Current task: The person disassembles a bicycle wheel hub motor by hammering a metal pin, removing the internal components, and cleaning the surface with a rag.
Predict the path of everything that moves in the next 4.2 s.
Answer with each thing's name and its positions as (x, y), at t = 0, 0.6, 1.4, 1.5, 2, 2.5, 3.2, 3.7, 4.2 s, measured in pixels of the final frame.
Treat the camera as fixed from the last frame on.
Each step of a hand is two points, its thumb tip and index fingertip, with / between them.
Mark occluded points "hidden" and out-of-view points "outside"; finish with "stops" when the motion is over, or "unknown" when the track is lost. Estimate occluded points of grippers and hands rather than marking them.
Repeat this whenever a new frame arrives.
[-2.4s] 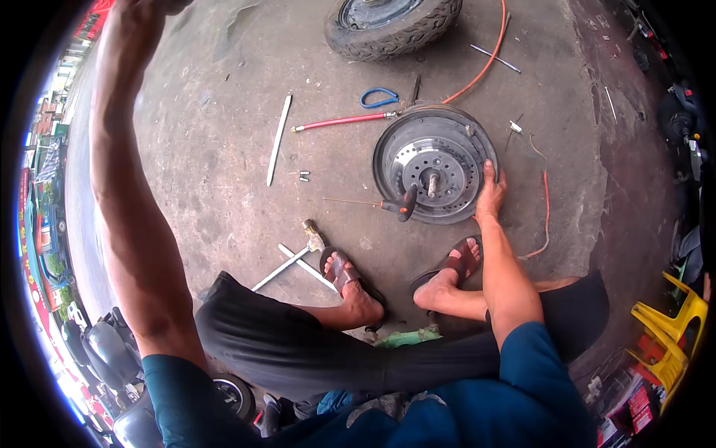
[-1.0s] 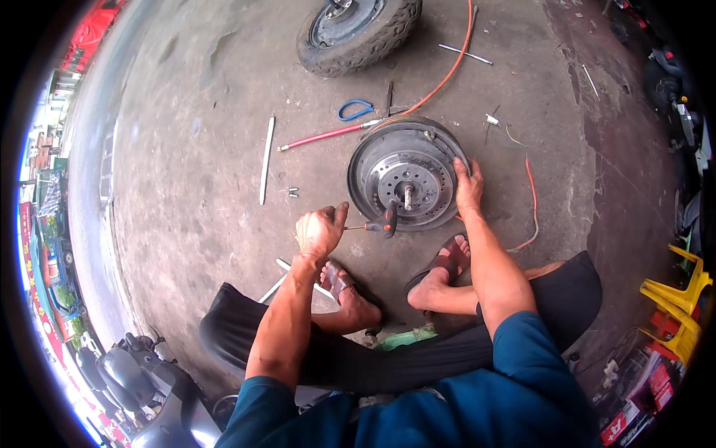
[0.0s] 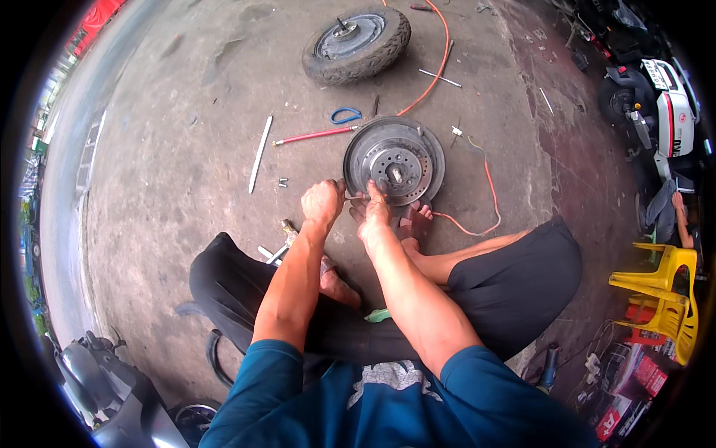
claw hammer with yellow head: (290, 233) (290, 233) (248, 245) (238, 223) (277, 168) (197, 91) (257, 186) (349, 250) (337, 254)
T-handle hex wrench with black and orange grip: (358, 198) (368, 207) (365, 202) (362, 200) (368, 201) (370, 202) (370, 211) (365, 208) (351, 211)
left hand: (342, 182)/(333, 193) (286, 276)/(280, 269) (260, 243)/(260, 241) (248, 226)/(246, 226) (269, 190)/(255, 189) (210, 117)/(198, 131) (254, 205)/(241, 213) (342, 256)/(323, 253) (329, 265)/(318, 263)
right hand: (367, 180)/(365, 187) (371, 202)/(382, 198) (363, 196)/(378, 194) (363, 191)/(377, 188) (362, 193)/(378, 193) (371, 195)/(380, 196) (367, 200)/(370, 198) (357, 195)/(369, 185) (356, 216)/(348, 206)

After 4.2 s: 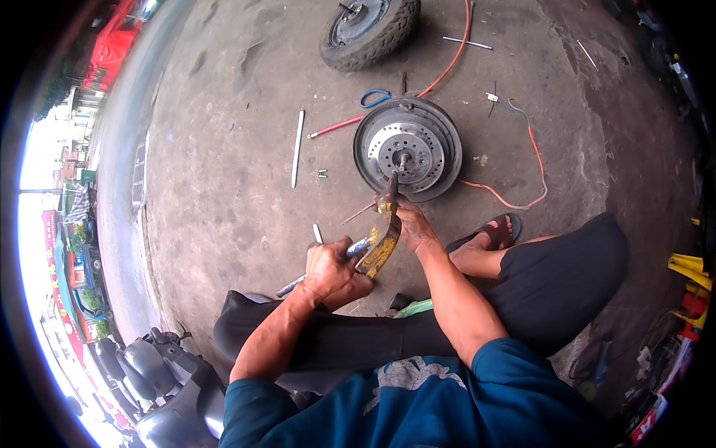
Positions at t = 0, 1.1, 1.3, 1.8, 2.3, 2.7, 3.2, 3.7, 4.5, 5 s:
claw hammer with yellow head: (354, 250) (318, 229) (314, 216) (318, 193) (294, 195) (276, 192) (292, 196) (322, 206) (359, 245) (359, 245)
T-handle hex wrench with black and orange grip: (383, 198) (343, 171) (344, 164) (346, 161) (352, 156) (354, 156) (353, 163) (360, 162) (351, 161) (366, 189)
hub motor wheel with brake disc: (407, 150) (407, 150) (407, 150) (407, 150) (407, 150) (407, 150) (407, 150) (407, 150) (381, 127) (387, 132)
left hand: (362, 255)/(351, 253) (332, 220)/(329, 233) (330, 207)/(331, 223) (327, 184)/(325, 199) (310, 185)/(310, 201) (297, 182)/(298, 200) (303, 185)/(303, 200) (334, 199)/(330, 212) (342, 171)/(343, 185) (360, 201)/(342, 214)
right hand: (393, 201)/(387, 190) (362, 155)/(348, 156) (365, 146)/(348, 147) (367, 145)/(347, 146) (372, 143)/(353, 143) (370, 143)/(354, 144) (373, 146)/(356, 147) (376, 145)/(360, 145) (426, 105)/(443, 113) (435, 111)/(443, 115)

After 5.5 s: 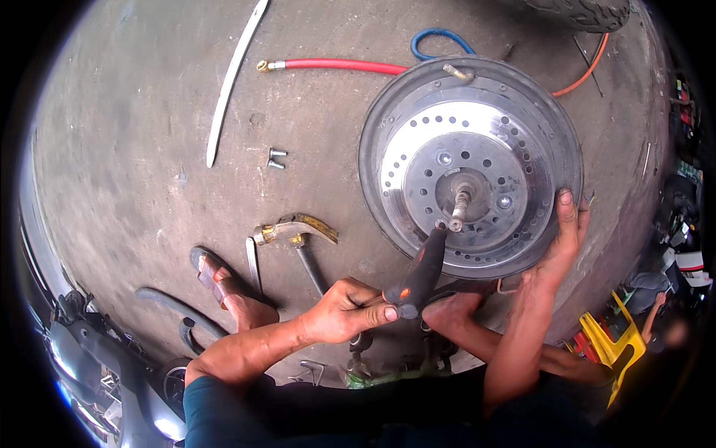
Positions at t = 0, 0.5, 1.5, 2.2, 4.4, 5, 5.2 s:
claw hammer with yellow head: (308, 261) (308, 261) (308, 261) (308, 261) (298, 279) (329, 396) (311, 422)
T-handle hex wrench with black and orange grip: (405, 293) (401, 305) (423, 294) (433, 299) (436, 351) stops
hub motor wheel with brake disc: (470, 171) (469, 176) (473, 166) (471, 167) (462, 156) (459, 163) (462, 162)
left hand: (393, 320)/(387, 321) (394, 317)/(368, 326) (431, 330)/(406, 337) (446, 332)/(434, 339) (302, 257)/(294, 261) (370, 362)/(354, 363) (359, 388)/(335, 375)
right hand: (566, 191)/(571, 185) (568, 219)/(550, 196) (571, 197)/(563, 183) (570, 190)/(565, 178) (538, 162)/(544, 161) (541, 165)/(548, 162) (533, 166)/(543, 162)

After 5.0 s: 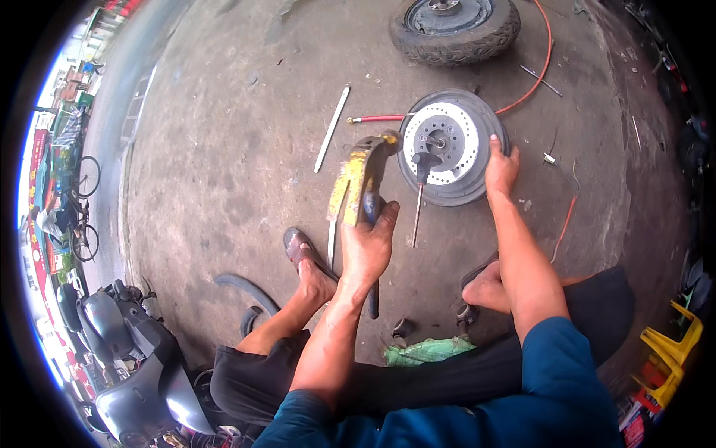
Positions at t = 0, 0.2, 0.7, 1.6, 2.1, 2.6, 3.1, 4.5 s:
claw hammer with yellow head: (370, 218) (357, 197) (355, 203) (370, 199) (365, 204) (347, 227) (363, 239) (363, 239)
T-handle hex wrench with black and orange grip: (423, 175) (423, 175) (423, 175) (423, 175) (423, 175) (423, 175) (417, 160) (429, 168)
hub motor wheel with brake disc: (451, 147) (455, 149) (455, 148) (453, 149) (457, 150) (451, 150) (453, 150) (463, 159)
left hand: (397, 206)/(388, 212) (385, 186)/(376, 191) (389, 194)/(381, 197) (393, 196)/(386, 201) (402, 199)/(394, 205) (360, 209)/(353, 217) (429, 213)/(426, 233) (444, 236)/(453, 233)
right hand: (497, 134)/(517, 143) (497, 140)/(516, 146) (496, 134)/(517, 144) (498, 137)/(514, 144) (498, 138)/(517, 145) (497, 138)/(515, 143) (500, 134)/(507, 141) (521, 121)/(511, 128)

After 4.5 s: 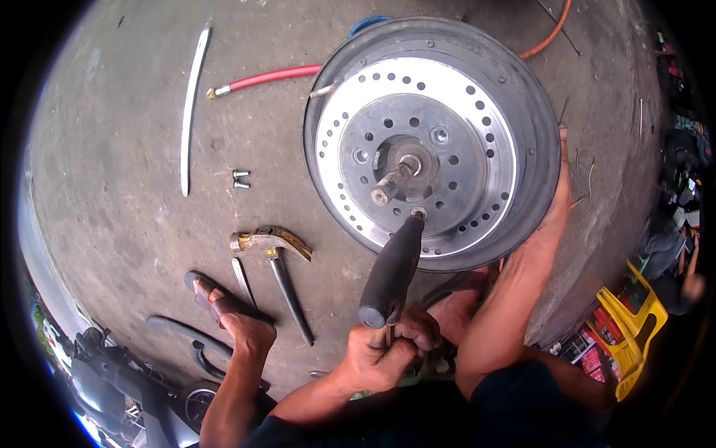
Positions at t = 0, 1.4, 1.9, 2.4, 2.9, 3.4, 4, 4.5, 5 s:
T-handle hex wrench with black and orange grip: (386, 300) (381, 309) (391, 297) (380, 348) (357, 340) (401, 312) (380, 320) stops
hub motor wheel with brake disc: (428, 148) (418, 159) (416, 159) (410, 158) (420, 148) stops
left hand: (408, 342)/(425, 351) (399, 319)/(407, 321) (416, 262)/(417, 259) (400, 272)/(395, 275) (352, 264)/(354, 255) (365, 265)/(362, 257) (360, 287)/(353, 272) (364, 290)/(358, 284) (344, 275)/(328, 259)
right hand: (571, 127)/(535, 117) (513, 175)/(515, 157) (519, 129)/(519, 115) (504, 104)/(533, 98) (682, 272)/(684, 220) (582, 272)/(590, 245) (576, 271)/(590, 241) (577, 272)/(589, 241) (578, 271)/(591, 234)

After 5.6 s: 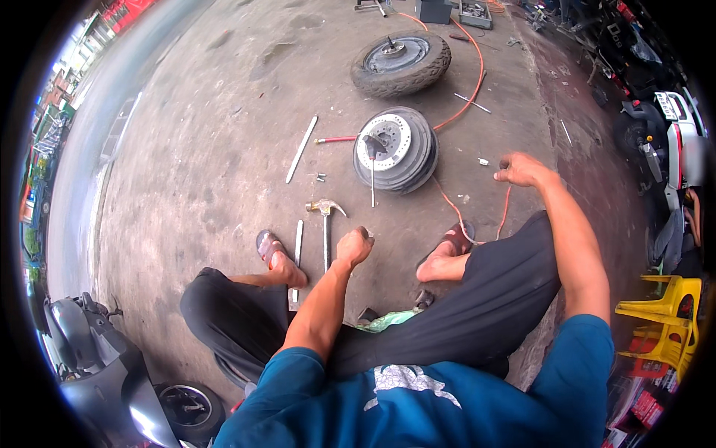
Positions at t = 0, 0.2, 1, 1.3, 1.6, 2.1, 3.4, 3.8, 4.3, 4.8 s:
T-handle hex wrench with black and orange grip: (373, 155) (373, 155) (373, 155) (373, 155) (373, 155) (373, 155) (384, 154) (382, 175) (310, 166) (282, 167)
left hand: (372, 239)/(365, 237) (369, 240)/(363, 237) (372, 241)/(365, 239) (371, 242)/(365, 241) (339, 203)/(333, 199) (231, 187)/(227, 180) (231, 180)/(227, 170) (249, 190)/(246, 181) (297, 166)/(288, 152) (306, 176)/(296, 168)
right hand: (498, 177)/(505, 167) (499, 178)/(507, 168) (499, 176)/(506, 167) (497, 178)/(505, 168) (495, 178)/(502, 165) (492, 174)/(498, 163) (393, 166)/(388, 169) (395, 187)/(395, 188) (327, 182)/(326, 181) (324, 193)/(324, 181)

